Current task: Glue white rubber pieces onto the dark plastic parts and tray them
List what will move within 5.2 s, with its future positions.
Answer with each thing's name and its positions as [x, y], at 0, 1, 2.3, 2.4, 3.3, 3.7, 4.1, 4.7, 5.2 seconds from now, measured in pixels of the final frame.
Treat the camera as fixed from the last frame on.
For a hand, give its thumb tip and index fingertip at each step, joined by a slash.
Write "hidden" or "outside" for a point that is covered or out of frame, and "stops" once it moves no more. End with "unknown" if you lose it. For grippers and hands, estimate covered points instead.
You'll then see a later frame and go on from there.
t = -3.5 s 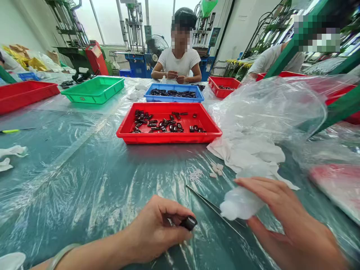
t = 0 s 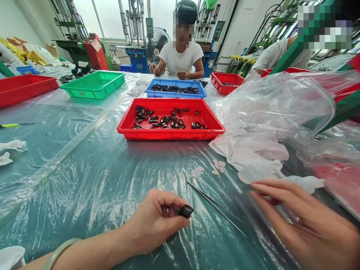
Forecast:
dark plastic part: [185, 211] [185, 220] hidden hidden [181, 228] [182, 225] [179, 220] [181, 220] [183, 211]
red plastic tray: hidden [279, 117] outside outside [43, 162] stops
left hand: [192, 222]/[193, 218] [189, 229]/[196, 229] unknown
right hand: [249, 194]/[243, 190] [201, 221]/[192, 229] unknown

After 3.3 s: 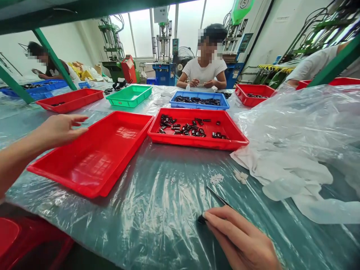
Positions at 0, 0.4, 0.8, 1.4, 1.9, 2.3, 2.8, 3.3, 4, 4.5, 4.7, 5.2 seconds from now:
dark plastic part: [201, 221] [202, 218] [199, 215] [200, 217] [203, 208] [203, 209] [209, 214] [208, 220] [206, 217] [206, 216] stops
small white rubber piece: hidden hidden hidden hidden hidden hidden [221, 194] [210, 211] [207, 212] [207, 211] [207, 211] [207, 208]

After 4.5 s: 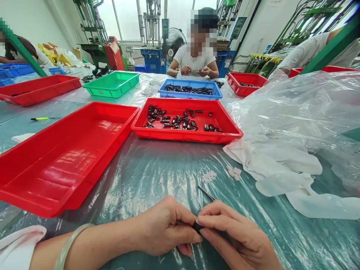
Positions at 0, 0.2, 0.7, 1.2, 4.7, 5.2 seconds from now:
dark plastic part: [196, 227] [196, 226] [190, 221] [192, 222] hidden hidden
small white rubber piece: [198, 222] [198, 221] [198, 217] [195, 208] hidden hidden
left hand: [204, 239]/[199, 251] [204, 238]/[199, 250] [205, 239]/[196, 245] [196, 199]/[203, 237] [206, 134]/[210, 128] [208, 129]/[207, 127]
right hand: [206, 230]/[195, 225] [206, 229]/[196, 228] [206, 231]/[193, 213] [206, 237]/[196, 209] unknown

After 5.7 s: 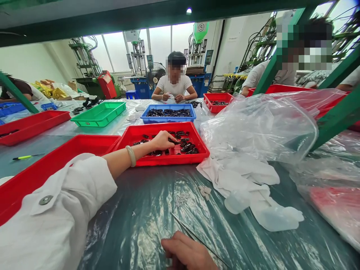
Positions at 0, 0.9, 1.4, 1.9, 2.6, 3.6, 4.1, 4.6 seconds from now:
translucent glue bottle: [280, 218] [280, 218] [280, 218] [280, 218] [280, 218] [280, 218] [280, 218] [277, 247]
handful of dark plastic parts: [166, 146] [150, 184] [146, 195] [135, 194] stops
dark plastic part: hidden hidden hidden [153, 209] [163, 238] [159, 243] [162, 244] [167, 264]
left hand: [178, 143]/[177, 142] [154, 184]/[156, 179] [153, 181]/[151, 173] [153, 209]/[166, 189] [164, 226]/[172, 208] [168, 223]/[162, 232] [170, 227]/[168, 239] outside/[177, 268]
right hand: [171, 265]/[158, 254] [172, 269]/[156, 262] [170, 266]/[156, 260] [171, 248]/[165, 220] [172, 249]/[162, 237] [183, 263]/[174, 249] [271, 222]/[295, 204] [256, 242]/[258, 218]

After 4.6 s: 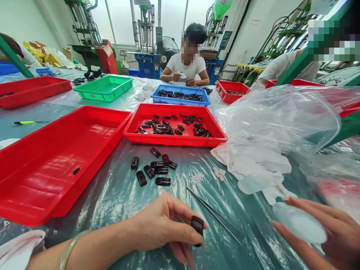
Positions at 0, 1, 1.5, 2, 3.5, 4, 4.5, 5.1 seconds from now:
translucent glue bottle: [299, 223] hidden hidden [230, 235] [225, 236] [226, 241] [235, 238] [242, 226]
dark plastic part: [197, 228] [201, 251] [200, 252] [200, 251] [200, 257] [196, 252] [194, 250] [194, 248]
left hand: [204, 241]/[206, 232] [208, 268]/[209, 267] [207, 266]/outside [205, 267]/[210, 267] outside outside outside outside/[204, 267]

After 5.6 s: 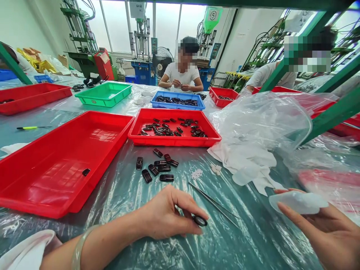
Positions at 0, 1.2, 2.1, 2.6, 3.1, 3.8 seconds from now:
translucent glue bottle: [298, 202] [285, 198] stops
dark plastic part: [199, 221] [190, 206] [193, 204] [193, 213] [194, 217] [194, 216]
small white rubber piece: hidden hidden [214, 168] [214, 168] [213, 169] [211, 180]
left hand: [207, 238]/[212, 221] [198, 215]/[200, 219] [192, 178]/[198, 210] [201, 223]/[204, 218] [199, 222]/[208, 223] [197, 221]/[205, 223]
right hand: [280, 200]/[276, 194] [295, 220]/[300, 213] [225, 178]/[217, 176] [225, 178]/[217, 176] [222, 177]/[217, 178] [216, 180]/[206, 175]

